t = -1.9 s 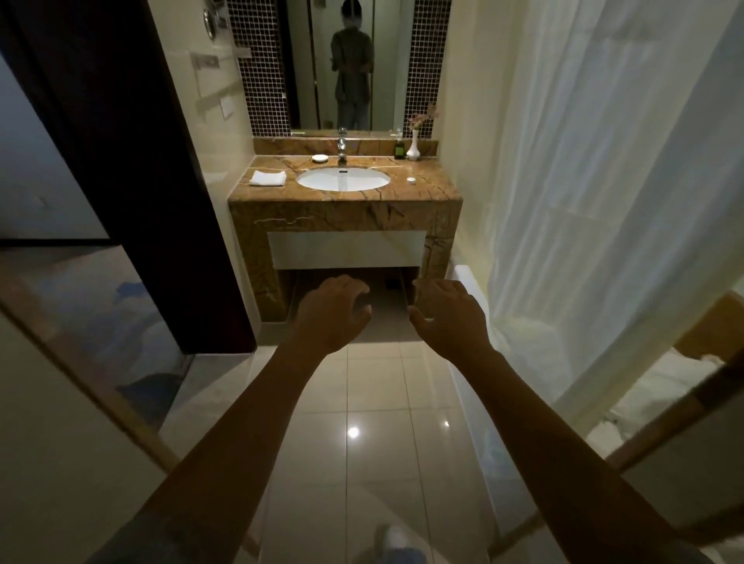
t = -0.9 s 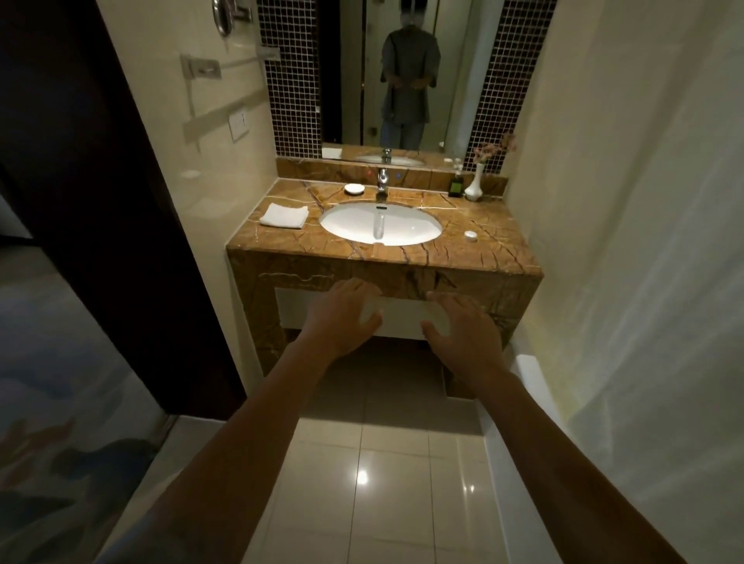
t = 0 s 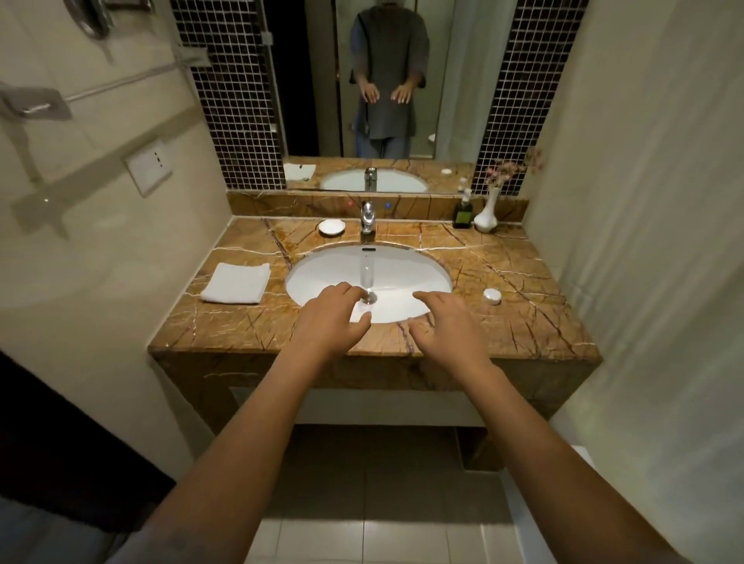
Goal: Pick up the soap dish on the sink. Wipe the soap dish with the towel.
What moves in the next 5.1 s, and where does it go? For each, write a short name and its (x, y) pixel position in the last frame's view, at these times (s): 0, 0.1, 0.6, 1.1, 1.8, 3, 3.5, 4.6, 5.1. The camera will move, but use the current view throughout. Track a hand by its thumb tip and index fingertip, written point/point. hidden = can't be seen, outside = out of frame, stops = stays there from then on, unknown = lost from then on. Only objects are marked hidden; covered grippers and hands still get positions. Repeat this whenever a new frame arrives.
small white soap dish: (331, 228) (331, 228) (331, 228) (331, 228) (331, 228) (328, 231) (339, 256) (303, 250) (211, 278)
left hand: (371, 310)/(367, 293) (370, 295)/(366, 280) (356, 249)/(354, 239) (341, 215)/(340, 208) (331, 205)/(331, 202) (316, 231)/(313, 235) (328, 257)/(322, 261) (290, 246)/(295, 253) (193, 275)/(199, 282)
right hand: (411, 318)/(416, 292) (409, 302)/(415, 279) (390, 256)/(396, 240) (368, 223)/(375, 212) (358, 202)/(360, 194) (342, 230)/(341, 232) (353, 254)/(356, 254) (320, 252)/(321, 245) (243, 273)/(250, 261)

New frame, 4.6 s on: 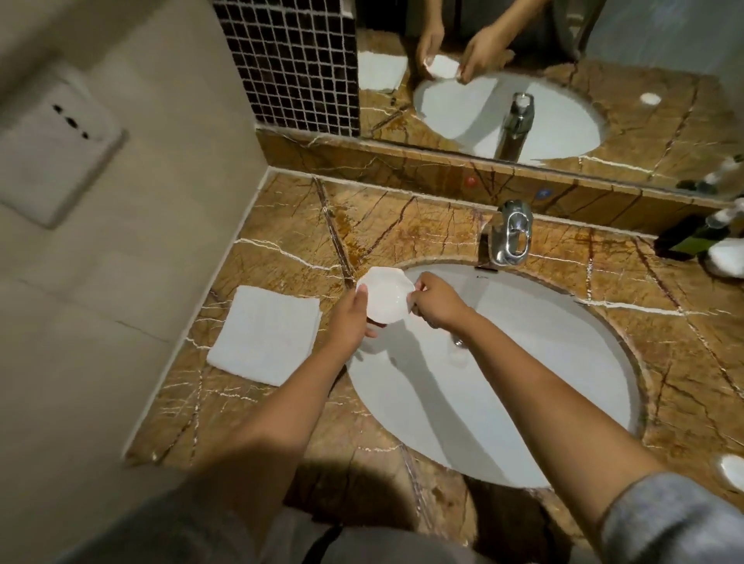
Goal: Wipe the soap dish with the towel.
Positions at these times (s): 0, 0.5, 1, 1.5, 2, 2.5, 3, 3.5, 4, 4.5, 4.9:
small white soap dish: (385, 294) (224, 337) (207, 355) (216, 350) (232, 340) (376, 300) (411, 296) (410, 309) (414, 314) (416, 302) (413, 305)
white hand towel: (265, 335) (273, 337) (267, 338) (264, 343) (272, 331) (382, 291) (409, 313) (413, 306) (439, 332) (432, 325) (452, 329)
left hand: (363, 285)/(369, 286) (192, 340)/(208, 337) (169, 365)/(187, 367) (176, 361)/(191, 363) (193, 347)/(210, 348) (350, 294)/(364, 295) (387, 279)/(403, 290) (395, 279)/(418, 292) (398, 294)/(415, 299) (394, 284)/(408, 285) (409, 300)/(410, 287)
right hand: (415, 303)/(421, 295) (280, 319)/(294, 289) (288, 329)/(266, 307) (252, 361)/(250, 331) (276, 347)/(264, 315) (394, 317)/(385, 281) (425, 336)/(407, 311) (432, 326)/(412, 298) (457, 340)/(431, 318) (437, 333)/(420, 307) (452, 334)/(437, 304)

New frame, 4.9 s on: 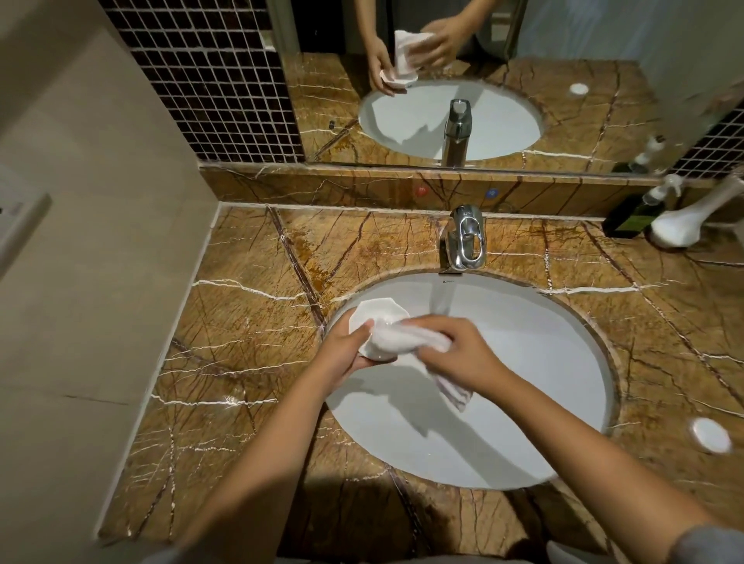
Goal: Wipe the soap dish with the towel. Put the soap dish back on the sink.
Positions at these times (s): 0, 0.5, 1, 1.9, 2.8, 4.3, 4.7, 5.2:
small white soap dish: (377, 324) (399, 338) (415, 343) (424, 360) (395, 327) (363, 283) (388, 242) (388, 237)
white hand towel: (416, 344) (447, 335) (445, 352) (461, 340) (453, 370) (225, 380) stops
left hand: (372, 320)/(373, 307) (386, 332)/(406, 321) (395, 324)/(410, 310) (413, 354)/(413, 344) (385, 331)/(374, 329) (351, 276)/(344, 280) (367, 243)/(363, 240) (369, 238)/(364, 235)
right hand: (416, 350)/(397, 323) (449, 333)/(437, 302) (443, 347)/(422, 334) (453, 337)/(437, 329) (448, 362)/(440, 357) (388, 279)/(387, 284) (410, 246)/(410, 250) (409, 237)/(410, 242)

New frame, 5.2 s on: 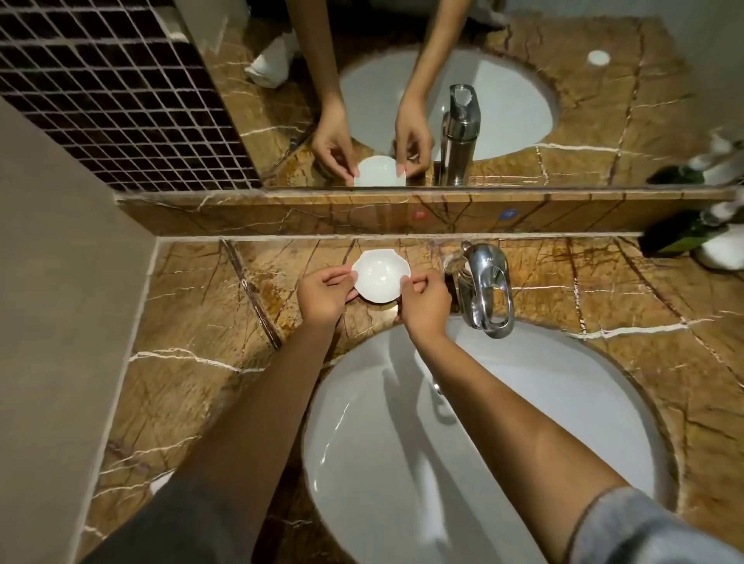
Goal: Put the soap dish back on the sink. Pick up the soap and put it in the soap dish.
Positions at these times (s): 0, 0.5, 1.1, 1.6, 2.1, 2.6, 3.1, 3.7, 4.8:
white hand towel: (162, 481) (162, 481) (162, 481) (162, 481) (162, 481) (162, 481) (162, 481) (162, 481) (225, 512)
small round white soap: outside outside outside outside (693, 462) (459, 398) (398, 323) (373, 271) (376, 293)
left hand: (356, 278)/(349, 271) (344, 293)/(348, 287) (588, 416)/(588, 415) outside/(728, 479) (675, 447)/(667, 442) (417, 390)/(420, 385) (349, 335)/(348, 333) (331, 293)/(338, 292) (182, 478)/(167, 450)
right hand: (407, 276)/(409, 282) (411, 307)/(419, 304) (635, 434)/(633, 423) outside (684, 477)/(707, 451) (450, 415)/(460, 376) (389, 336)/(401, 309) (374, 286)/(378, 254) (249, 491)/(259, 469)

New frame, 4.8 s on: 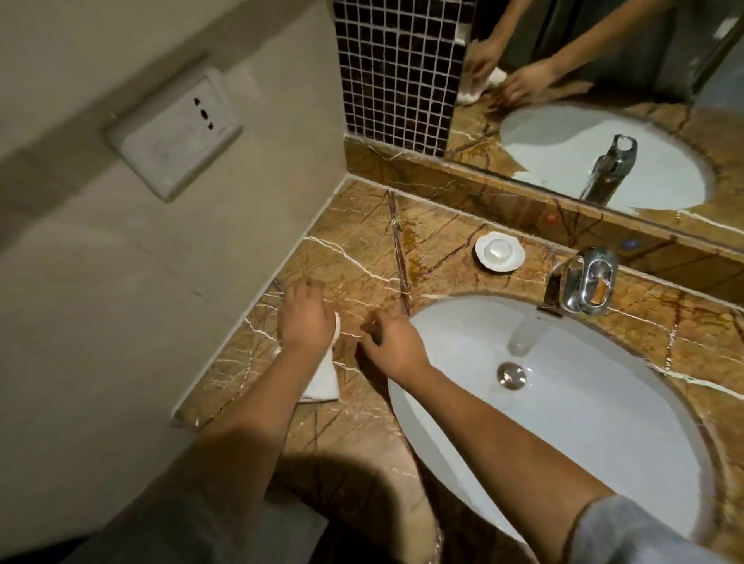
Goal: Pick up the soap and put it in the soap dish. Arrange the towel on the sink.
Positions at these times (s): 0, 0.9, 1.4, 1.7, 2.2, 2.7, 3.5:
white hand towel: (319, 363) (352, 335) (364, 343) (363, 347) (348, 328) (330, 292) (334, 337)
left hand: (323, 309)/(320, 289) (324, 312)/(340, 330) (377, 335)/(356, 329) (340, 327)/(340, 320) (330, 303)/(337, 294) (291, 303)/(301, 292) (334, 353)/(334, 321)
right hand: (363, 333)/(370, 327) (328, 347)/(350, 340) (370, 352)/(368, 344) (369, 352)/(397, 332) (362, 290)/(361, 280) (356, 317)/(350, 308) (339, 364)/(352, 328)

